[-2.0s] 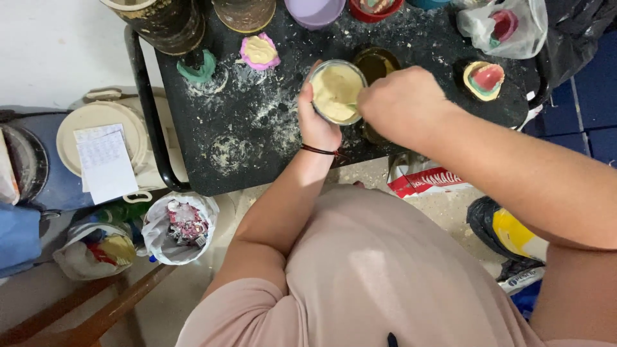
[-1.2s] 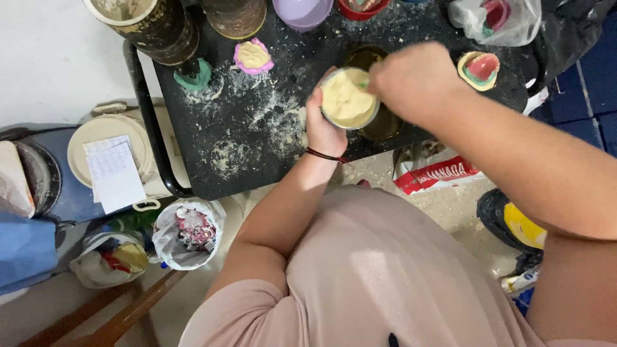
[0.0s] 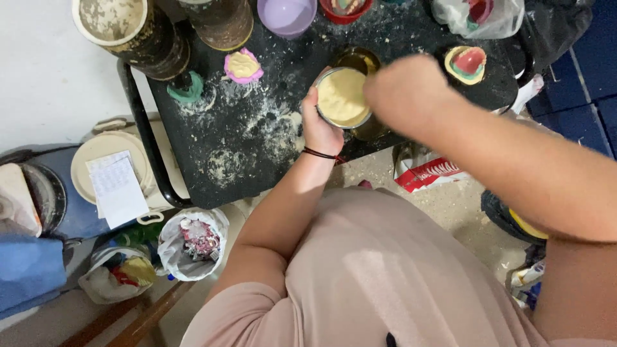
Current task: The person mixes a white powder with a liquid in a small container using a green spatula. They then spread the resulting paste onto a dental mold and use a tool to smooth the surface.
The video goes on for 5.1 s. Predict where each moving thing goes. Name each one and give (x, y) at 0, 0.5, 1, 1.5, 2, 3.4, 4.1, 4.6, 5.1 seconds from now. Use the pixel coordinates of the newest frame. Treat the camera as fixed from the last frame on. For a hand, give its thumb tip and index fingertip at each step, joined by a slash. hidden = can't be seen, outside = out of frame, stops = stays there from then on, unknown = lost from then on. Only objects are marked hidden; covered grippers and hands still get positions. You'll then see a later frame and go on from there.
small gray mixing bowl: (343, 97) (344, 98) (351, 95) (351, 102) (380, 120) (359, 95) (336, 101) (357, 106) (353, 95)
green spatula: hidden (384, 89) (432, 99) (411, 117) (357, 104) (379, 104) (393, 121) (382, 90) (367, 118)
left hand: (312, 89)/(331, 72) (304, 88)/(332, 72) (316, 80)/(336, 69) (319, 86)/(335, 70) (347, 92)/(374, 88) (325, 87)/(339, 71) (309, 96)/(321, 76) (337, 93)/(346, 75) (323, 87)/(339, 76)
right hand: (396, 95)/(395, 105) (403, 90)/(398, 76) (459, 106)/(448, 96) (432, 121)/(430, 125) (350, 89)/(373, 85) (391, 107)/(394, 123) (405, 126)/(405, 115) (418, 93)/(393, 76) (376, 123)/(382, 136)

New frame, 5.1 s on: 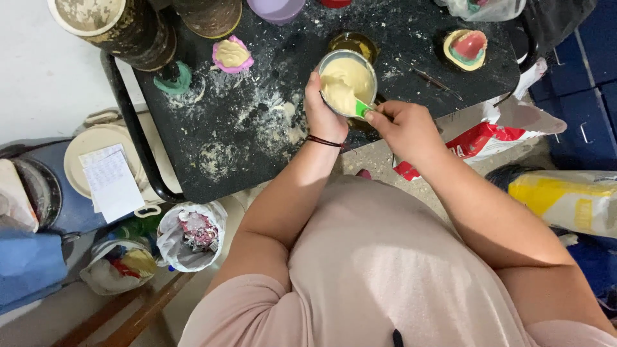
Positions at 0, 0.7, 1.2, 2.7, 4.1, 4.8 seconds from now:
small gray mixing bowl: (346, 84) (316, 84) (331, 86) (328, 97) (335, 87) (306, 83)
green spatula: (361, 108) (391, 109) (399, 94) (404, 109) (353, 112) (393, 102)
left hand: (315, 76)/(331, 64) (278, 77)/(301, 72) (298, 75)/(318, 61) (298, 80)/(320, 76) (305, 78)/(314, 60) (271, 79)/(292, 74)
right hand: (370, 114)/(376, 127) (402, 114)/(401, 103) (406, 99)/(405, 82) (416, 124)/(415, 112) (361, 117)/(372, 124) (404, 110)/(406, 103)

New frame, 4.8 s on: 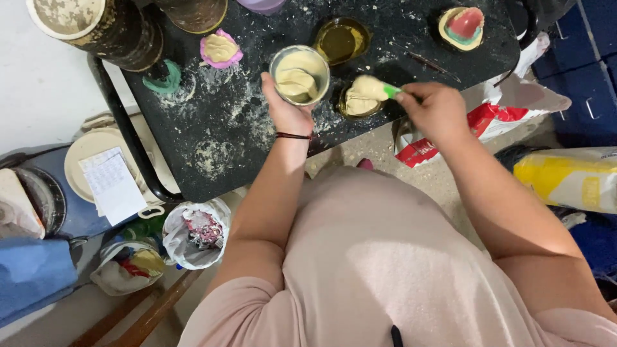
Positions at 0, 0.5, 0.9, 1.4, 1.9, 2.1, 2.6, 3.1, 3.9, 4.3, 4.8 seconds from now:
small gray mixing bowl: (300, 76) (309, 76) (341, 84) (326, 74) (315, 70) (301, 72) (311, 72) (313, 71) (334, 81) (331, 84) (352, 90)
green spatula: (389, 91) (387, 97) (353, 90) (348, 104) (388, 89) (386, 96) (384, 104) (393, 96) (391, 91) (399, 88) (379, 66)
left hand: (264, 74)/(285, 68) (273, 66)/(292, 60) (314, 69)/(328, 51) (298, 63)/(303, 42) (277, 65)/(298, 53) (261, 70)/(284, 61) (269, 69)/(292, 55) (270, 69)/(292, 51) (306, 57)/(327, 53) (305, 58)/(326, 53) (347, 81)/(348, 52)
right hand: (401, 98)/(403, 91) (401, 104)/(399, 93) (377, 95)/(362, 81) (360, 107)/(352, 109) (399, 94)/(393, 93) (398, 101)/(393, 91) (392, 109)/(385, 107) (406, 101)/(399, 96) (402, 97)/(399, 84) (413, 100)/(412, 97) (413, 68)/(408, 71)

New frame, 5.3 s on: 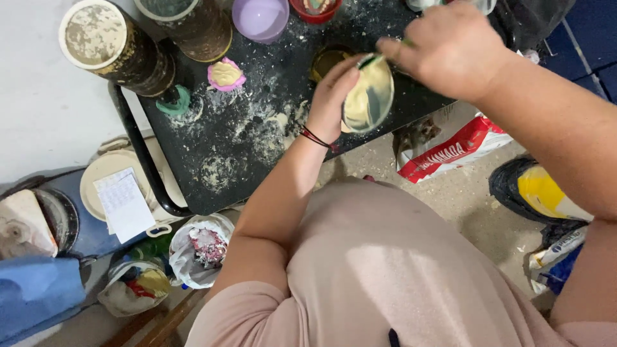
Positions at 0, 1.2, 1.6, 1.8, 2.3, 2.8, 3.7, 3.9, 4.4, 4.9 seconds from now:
small gray mixing bowl: (366, 93) (340, 80) (332, 81) (333, 73) (299, 92) (302, 99) (309, 105) (330, 107) (337, 107) (312, 111)
green spatula: (378, 55) (360, 64) (345, 114) (347, 109) (375, 109) (372, 111) (384, 104) (354, 105) (361, 108) (385, 96)
left hand: (358, 74)/(367, 59) (325, 72)/(322, 49) (304, 77)/(311, 54) (299, 76)/(309, 50) (265, 92)/(278, 74) (269, 100)/(279, 80) (282, 94)/(289, 86) (304, 90)/(317, 85) (315, 86)/(330, 81) (291, 91)/(303, 85)
right hand: (404, 51)/(384, 42) (408, 73)/(377, 51) (350, 121)/(342, 119) (354, 116)/(346, 118) (385, 111)/(378, 100) (381, 112)/(374, 106) (397, 110)/(389, 102) (372, 109)/(361, 99) (374, 110)/(369, 106) (398, 99)/(398, 90)

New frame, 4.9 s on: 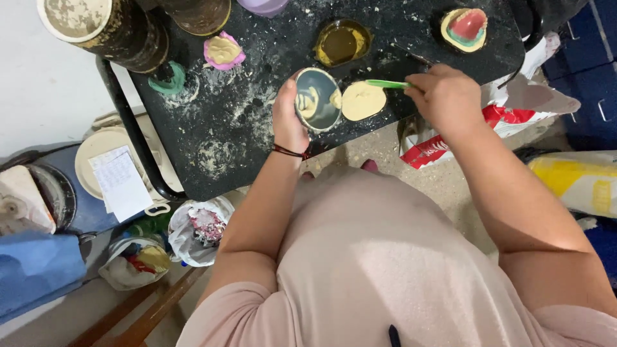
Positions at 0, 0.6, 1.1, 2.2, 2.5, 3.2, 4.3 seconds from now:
small gray mixing bowl: (316, 99) (310, 110) (339, 93) (304, 92) (297, 104) (305, 100) (310, 104)
green spatula: (395, 85) (384, 110) (383, 92) (395, 92) (375, 110) (387, 101) (380, 112)
left hand: (294, 77)/(307, 70) (287, 91)/(298, 85) (316, 66)/(330, 58) (269, 76)/(294, 69) (264, 89)/(285, 80) (272, 84)/(293, 75) (278, 87)/(301, 79)
right hand: (409, 89)/(410, 79) (388, 108)/(400, 115) (392, 99)/(394, 87) (406, 99)/(405, 95) (390, 115)/(383, 109) (405, 111)/(401, 103) (398, 117)/(390, 109)

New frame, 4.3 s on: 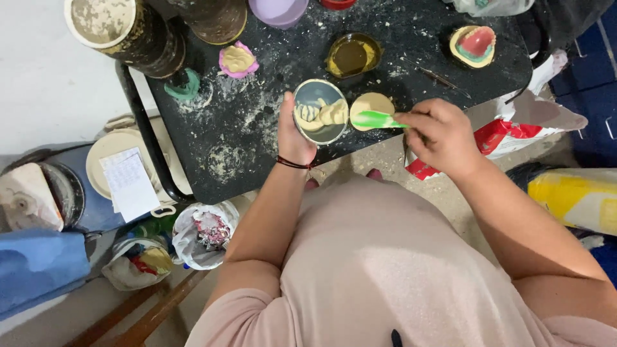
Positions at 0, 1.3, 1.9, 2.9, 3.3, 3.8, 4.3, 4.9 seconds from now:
small gray mixing bowl: (320, 112) (275, 96) stops
green spatula: (389, 121) (284, 79) (272, 85) (277, 83) stops
pink denture with white teeth: hidden hidden outside outside outside outside outside (520, 44)
left hand: (290, 95)/(313, 88) (269, 116)/(260, 103) (257, 135)/(258, 123) (264, 165)/(272, 156) (264, 174)/(273, 165) (272, 170)/(283, 163) (279, 177)/(290, 169) (260, 195)/(273, 187)
right hand: (406, 127)/(399, 119) (294, 85)/(289, 71) (318, 88)/(300, 78) outside outside outside outside (525, 40)/(536, 44)

